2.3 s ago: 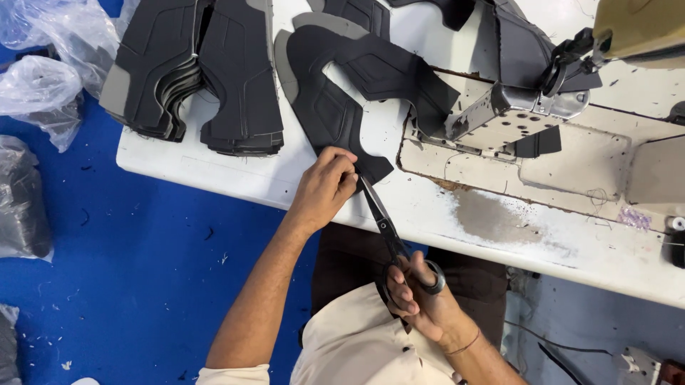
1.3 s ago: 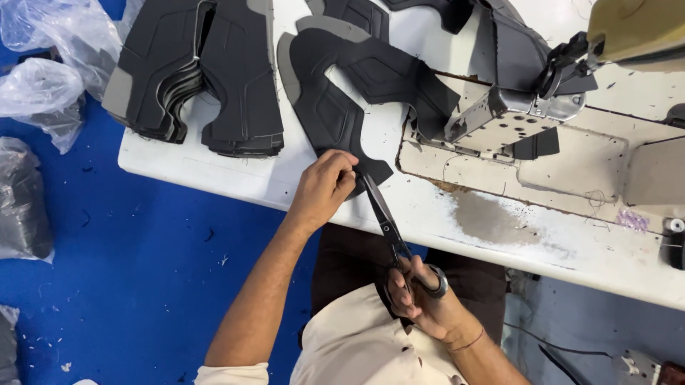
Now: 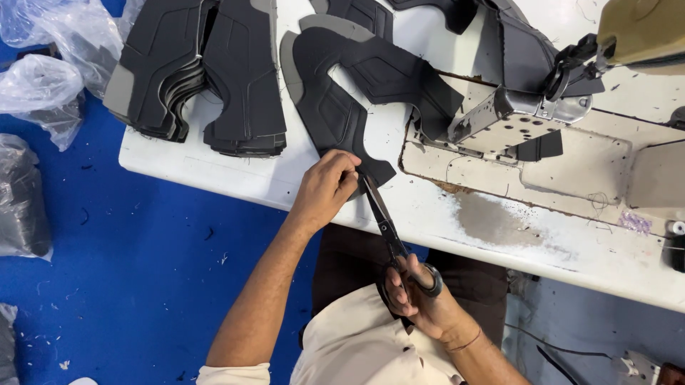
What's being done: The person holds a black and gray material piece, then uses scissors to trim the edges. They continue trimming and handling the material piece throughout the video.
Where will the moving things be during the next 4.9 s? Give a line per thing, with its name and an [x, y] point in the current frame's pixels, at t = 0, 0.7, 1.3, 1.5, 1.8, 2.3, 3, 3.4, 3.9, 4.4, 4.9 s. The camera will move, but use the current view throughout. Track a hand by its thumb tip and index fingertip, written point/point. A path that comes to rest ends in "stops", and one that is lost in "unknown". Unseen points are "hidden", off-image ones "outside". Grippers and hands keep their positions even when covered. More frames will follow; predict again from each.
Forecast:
left hand: [354, 174]/[348, 176] [369, 188]/[358, 174] [354, 172]/[348, 171] [352, 168]/[344, 172] stops
right hand: [415, 255]/[400, 283] [412, 250]/[403, 275] [402, 254]/[400, 274] [404, 256]/[400, 276] [410, 255]/[396, 282] [411, 250]/[396, 279] [409, 244]/[392, 270] [410, 247]/[393, 273] stops

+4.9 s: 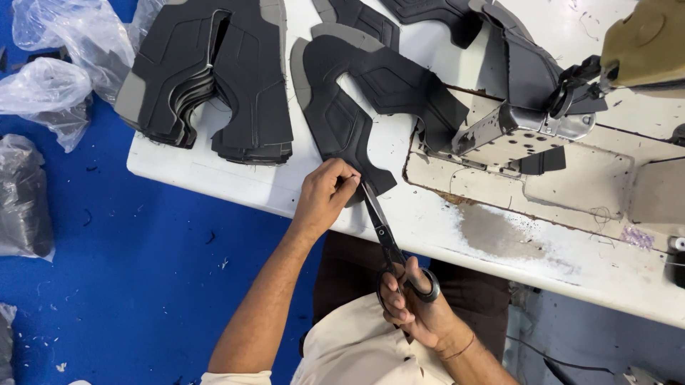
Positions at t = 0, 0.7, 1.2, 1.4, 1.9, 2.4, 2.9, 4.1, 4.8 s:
black-handled scissors: [387, 244] [387, 247] [387, 244] [388, 242] [388, 243] [388, 242] [390, 240] [495, 202] [501, 208]
black and gray shoe upper piece: [364, 74] [364, 72] [364, 73] [363, 73] [363, 74] [363, 73] [361, 72] [359, 91] [363, 97]
left hand: [357, 177]/[349, 183] [353, 174]/[347, 179] [354, 176]/[348, 180] [355, 177]/[347, 181] [354, 176]/[347, 181] [355, 177]/[348, 182] [355, 175]/[347, 181] [363, 207]/[354, 207] [349, 199]/[343, 199]
right hand: [417, 257]/[396, 286] [405, 262]/[393, 287] [416, 258]/[397, 286] [417, 255]/[396, 284] [418, 256]/[398, 285] [418, 254]/[398, 284] [414, 254]/[398, 280] [507, 236]/[520, 218] [362, 214]/[373, 188]

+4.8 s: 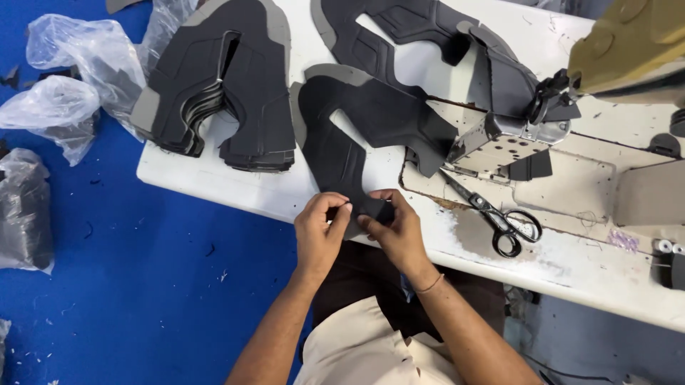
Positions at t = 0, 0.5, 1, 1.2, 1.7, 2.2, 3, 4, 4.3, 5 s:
black and gray shoe upper piece: [361, 111] [358, 112] [359, 115] [360, 115] [359, 116] [356, 115] [351, 103] [492, 236] [500, 248] [505, 256]
left hand: [348, 205]/[343, 205] [327, 219]/[322, 201] [360, 215]/[356, 190] [355, 213]/[357, 189] [362, 214]/[357, 188] [361, 217]/[348, 188] [337, 181]/[348, 161] [441, 270]/[433, 187] [443, 280]/[429, 201] [446, 288]/[427, 215]
right hand: [360, 219]/[370, 196] [387, 226]/[381, 194] [384, 228]/[380, 196] [383, 228]/[381, 196] [375, 228]/[380, 198] [373, 222]/[374, 203] [392, 135]/[409, 67] [589, 254]/[572, 188] [602, 262]/[586, 199] [591, 278]/[585, 222]

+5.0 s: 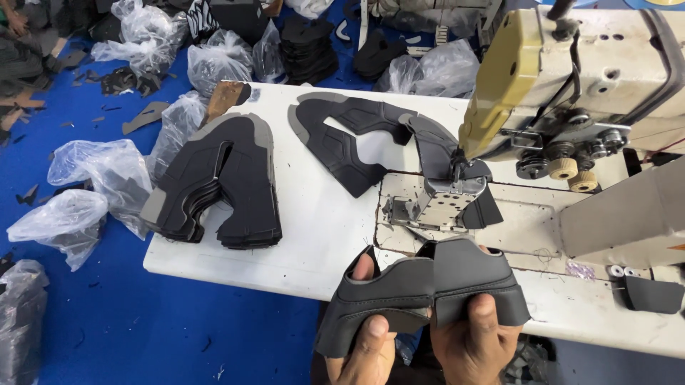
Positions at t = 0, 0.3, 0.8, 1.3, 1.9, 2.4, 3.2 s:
black and gray shoe upper piece: [425, 286] [423, 279] [387, 296] [389, 256] [397, 256] [399, 256] [388, 199]
left hand: [377, 312]/[368, 260] [377, 310]/[370, 258] [353, 312]/[364, 260] [356, 278]/[351, 228] [369, 281]/[352, 233] [366, 283]/[355, 227] [325, 287]/[333, 278]
right hand: [487, 295]/[483, 255] [485, 291]/[478, 251] [467, 287]/[445, 262] [439, 268]/[429, 240] [439, 268]/[432, 247] [448, 268]/[431, 243] [470, 289]/[471, 272]

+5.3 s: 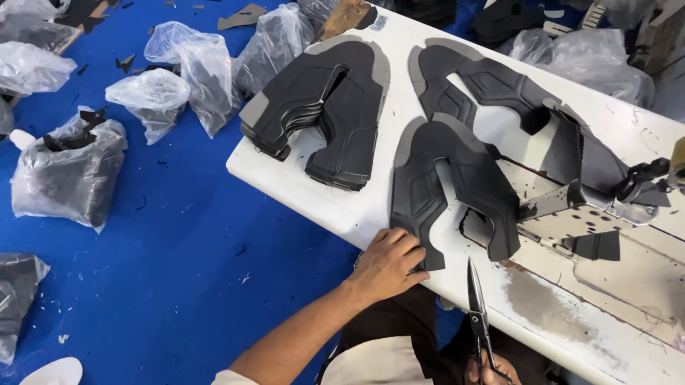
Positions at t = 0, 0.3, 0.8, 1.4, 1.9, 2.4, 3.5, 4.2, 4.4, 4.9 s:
black-handled scissors: [479, 324] [489, 321] [527, 309] [579, 282] outside stops
black and gray shoe upper piece: [462, 176] [461, 174] [554, 194] stops
black and gray shoe upper piece: [347, 107] [347, 107] [347, 107] [361, 86] [387, 229] [439, 245] [538, 273] [543, 284] [540, 285] [550, 289]
left hand: [427, 278]/[422, 252] [430, 274]/[432, 259] [368, 207]/[365, 191] [288, 102]/[266, 90] [374, 267]/[391, 238] [461, 306]/[524, 286] [461, 263]/[463, 198] [512, 293]/[479, 215] [517, 297]/[478, 217] [527, 306]/[482, 222]
right hand: [491, 376]/[477, 377] [496, 365]/[482, 368] [534, 345]/[541, 329] [560, 298]/[566, 287] [459, 244]/[416, 247] [523, 280]/[549, 240] [626, 301]/[624, 252] [667, 317]/[660, 267] [658, 318]/[661, 273] [670, 324]/[670, 276]

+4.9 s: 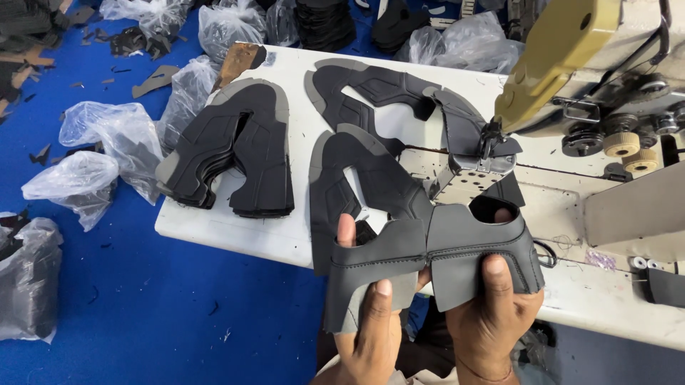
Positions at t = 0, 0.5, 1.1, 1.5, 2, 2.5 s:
black and gray shoe upper piece: [430, 258] [429, 252] [434, 258] [446, 281] [424, 271] [413, 262]
left hand: [383, 281]/[347, 221] [382, 277]/[348, 221] [388, 283]/[356, 225] [393, 297]/[362, 241] [391, 290]/[362, 226] [390, 286]/[369, 221]
right hand: [495, 258]/[497, 218] [496, 257]/[497, 220] [499, 266]/[505, 225] [516, 290]/[513, 249] [501, 264]/[472, 230] [497, 243]/[454, 225]

